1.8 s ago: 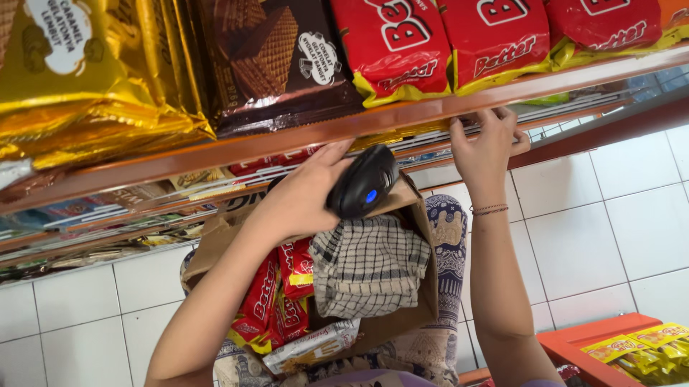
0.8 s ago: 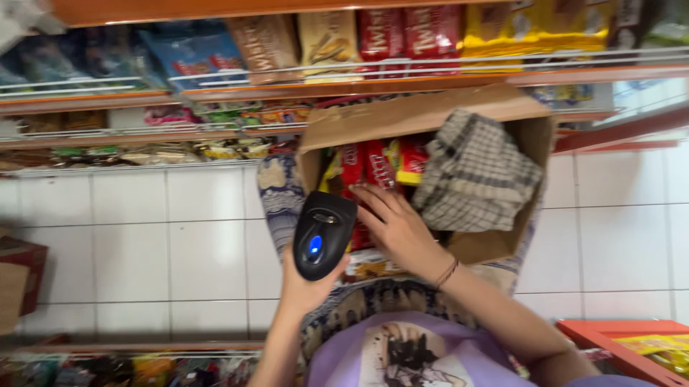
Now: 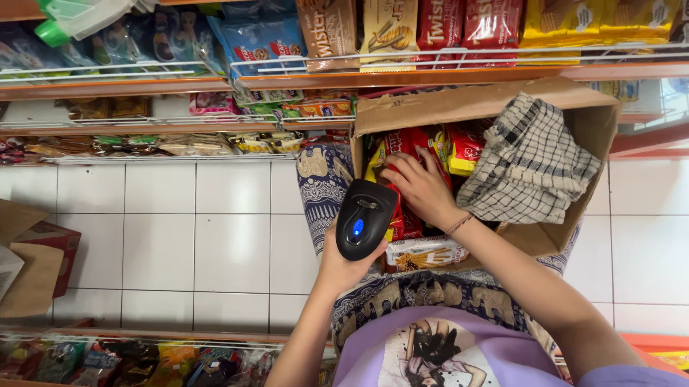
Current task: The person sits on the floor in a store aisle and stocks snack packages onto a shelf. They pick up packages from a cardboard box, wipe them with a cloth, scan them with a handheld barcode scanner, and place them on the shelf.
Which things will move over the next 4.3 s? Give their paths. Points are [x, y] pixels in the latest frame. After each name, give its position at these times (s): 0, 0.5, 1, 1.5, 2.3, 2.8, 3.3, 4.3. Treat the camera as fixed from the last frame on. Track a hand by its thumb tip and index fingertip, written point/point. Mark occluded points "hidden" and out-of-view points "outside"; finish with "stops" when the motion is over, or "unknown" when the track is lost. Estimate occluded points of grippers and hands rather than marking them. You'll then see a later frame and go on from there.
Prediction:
black handheld barcode scanner: [365, 219] [338, 208] [408, 177] [402, 163] [402, 163] [402, 163] [402, 163] hidden
checkered cloth: [531, 161] [531, 161] [531, 161] [531, 161] [544, 179] [447, 182] [445, 208] [445, 208]
olive green cloth: hidden hidden hidden hidden hidden hidden [421, 218] [524, 246]
red and yellow Better biscuit package: [405, 177] [442, 175] [566, 209] [632, 233] [628, 252] [598, 241] [550, 237] [541, 196]
left hand: [386, 242]/[374, 220] [370, 240]/[358, 219] [387, 208]/[402, 159] [448, 219]/[431, 199] [510, 201]/[495, 185] [419, 239]/[409, 214] [421, 225]/[406, 196] [528, 312]/[545, 264]
right hand: [400, 186]/[385, 171] [423, 212]/[437, 164] [626, 202]/[548, 165] [667, 232]/[601, 201] [656, 248]/[609, 212] [616, 235]/[573, 204] [564, 232]/[532, 206] [537, 228]/[548, 181]

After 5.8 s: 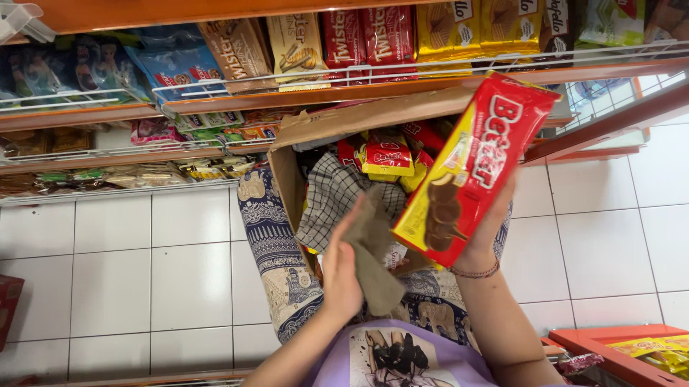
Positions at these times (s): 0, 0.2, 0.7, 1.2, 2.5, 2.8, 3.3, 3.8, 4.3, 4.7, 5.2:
checkered cloth: [334, 199] [334, 199] [334, 199] [334, 199] [381, 258] [358, 220] [383, 241] [359, 236] [372, 230] [356, 178] [374, 219]
olive green cloth: [374, 249] [385, 248] [411, 238] [406, 159] [407, 170] stops
red and yellow Better biscuit package: [475, 169] [463, 181] [457, 175] [426, 263] [402, 210] [398, 264] [423, 193] [447, 179] [410, 159] [384, 244] [408, 179]
left hand: [350, 243]/[358, 209] [384, 267]/[370, 198] [434, 301]/[439, 255] [392, 165]/[411, 128] [424, 333]/[424, 286] [393, 248]/[360, 195] [403, 280]/[407, 246] [393, 280]/[367, 215] [402, 299]/[410, 256] [378, 233]/[374, 180] [375, 271]/[387, 224]
right hand: [520, 171]/[466, 145] [485, 195]/[454, 153] [483, 191]/[447, 168] [458, 262]/[425, 240] [427, 221]/[386, 213] [412, 246]/[396, 210] [451, 210]/[431, 172] [463, 191]/[441, 148] [435, 170]/[440, 127] [394, 210]/[382, 184] [429, 185]/[412, 160]

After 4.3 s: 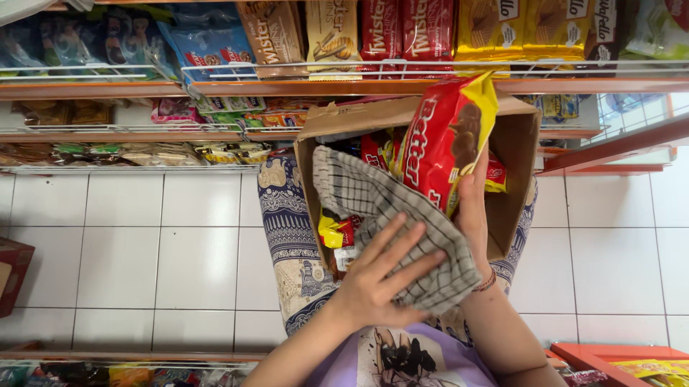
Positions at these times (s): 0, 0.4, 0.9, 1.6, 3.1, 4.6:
black handheld barcode scanner: [333, 176] [333, 176] [333, 176] [337, 159] [493, 260] [478, 131]
checkered cloth: [396, 226] [387, 171] [399, 215] [381, 216] [381, 216] hidden
red and yellow Better biscuit package: [444, 156] [405, 240] [436, 176] [494, 181] [537, 180] [538, 123]
left hand: [421, 297]/[435, 254] [405, 229]/[406, 175] [396, 267]/[414, 221] [348, 193]/[348, 174] [449, 298]/[457, 251] [511, 180]/[479, 98]
right hand: [471, 169]/[476, 126] [418, 207]/[406, 180] [459, 184]/[441, 158] [514, 185]/[478, 146] [579, 183]/[524, 148] [601, 207]/[638, 157]

